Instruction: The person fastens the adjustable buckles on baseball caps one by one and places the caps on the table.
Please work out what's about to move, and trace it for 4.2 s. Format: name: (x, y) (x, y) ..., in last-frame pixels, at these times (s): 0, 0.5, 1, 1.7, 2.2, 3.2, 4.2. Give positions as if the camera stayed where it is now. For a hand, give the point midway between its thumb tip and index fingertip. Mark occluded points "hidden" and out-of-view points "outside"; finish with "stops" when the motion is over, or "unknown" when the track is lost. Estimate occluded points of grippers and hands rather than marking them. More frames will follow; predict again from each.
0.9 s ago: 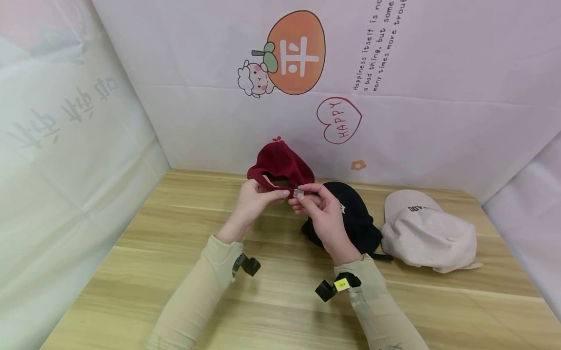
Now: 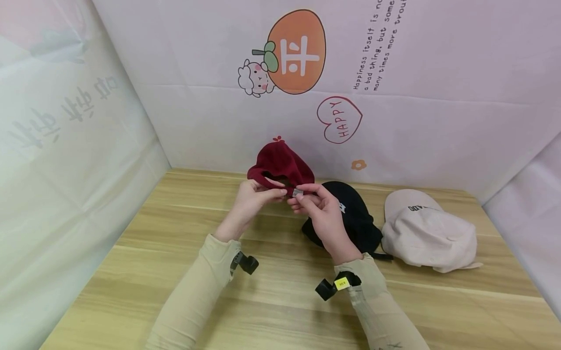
left hand: (290, 187) (292, 189) (289, 187) (290, 187) (293, 189) (268, 171) (269, 174)
right hand: (304, 192) (301, 192) (304, 192) (306, 191) (305, 195) (312, 194) (320, 195)

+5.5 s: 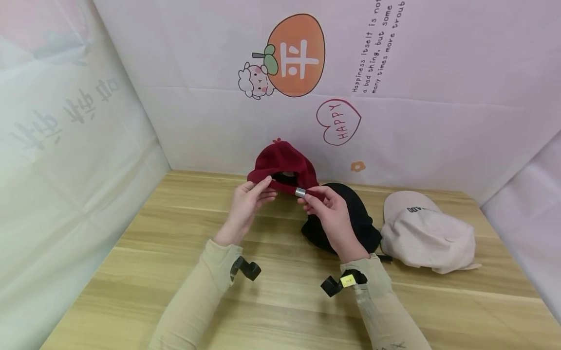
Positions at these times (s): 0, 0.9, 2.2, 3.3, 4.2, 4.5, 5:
right hand: (312, 193) (314, 194) (309, 195) (312, 197) (316, 195) (313, 194) (300, 202)

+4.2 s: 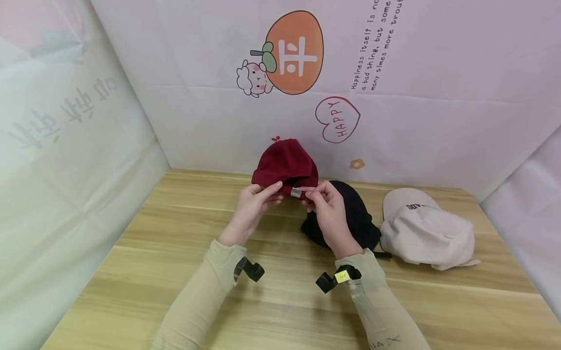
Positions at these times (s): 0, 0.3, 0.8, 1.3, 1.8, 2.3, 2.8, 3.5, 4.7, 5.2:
red baseball cap: (285, 164) (283, 163) (282, 162) (282, 163) (284, 164) (285, 166) (285, 166) (286, 173) (276, 177) (278, 179)
left hand: (285, 185) (281, 180) (279, 177) (283, 179) (284, 182) (283, 182) (281, 179) (263, 172) (252, 168) (254, 170)
right hand: (316, 193) (312, 192) (299, 200) (288, 197) (296, 190) (299, 187) (300, 188) (296, 196) (314, 179) (320, 173)

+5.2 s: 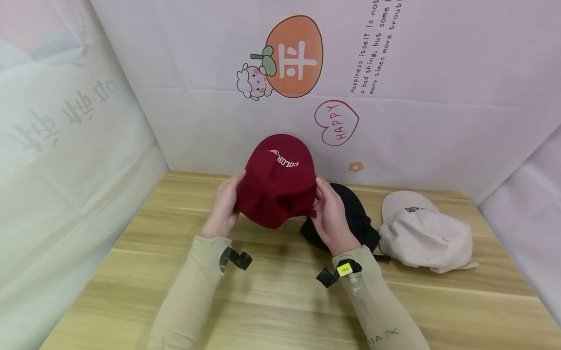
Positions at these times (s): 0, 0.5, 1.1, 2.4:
red baseball cap: (277, 181) (274, 185) (267, 192) (265, 206)
left hand: (253, 172) (248, 174) (247, 181) (247, 192)
right hand: (319, 176) (316, 177) (310, 187) (296, 200)

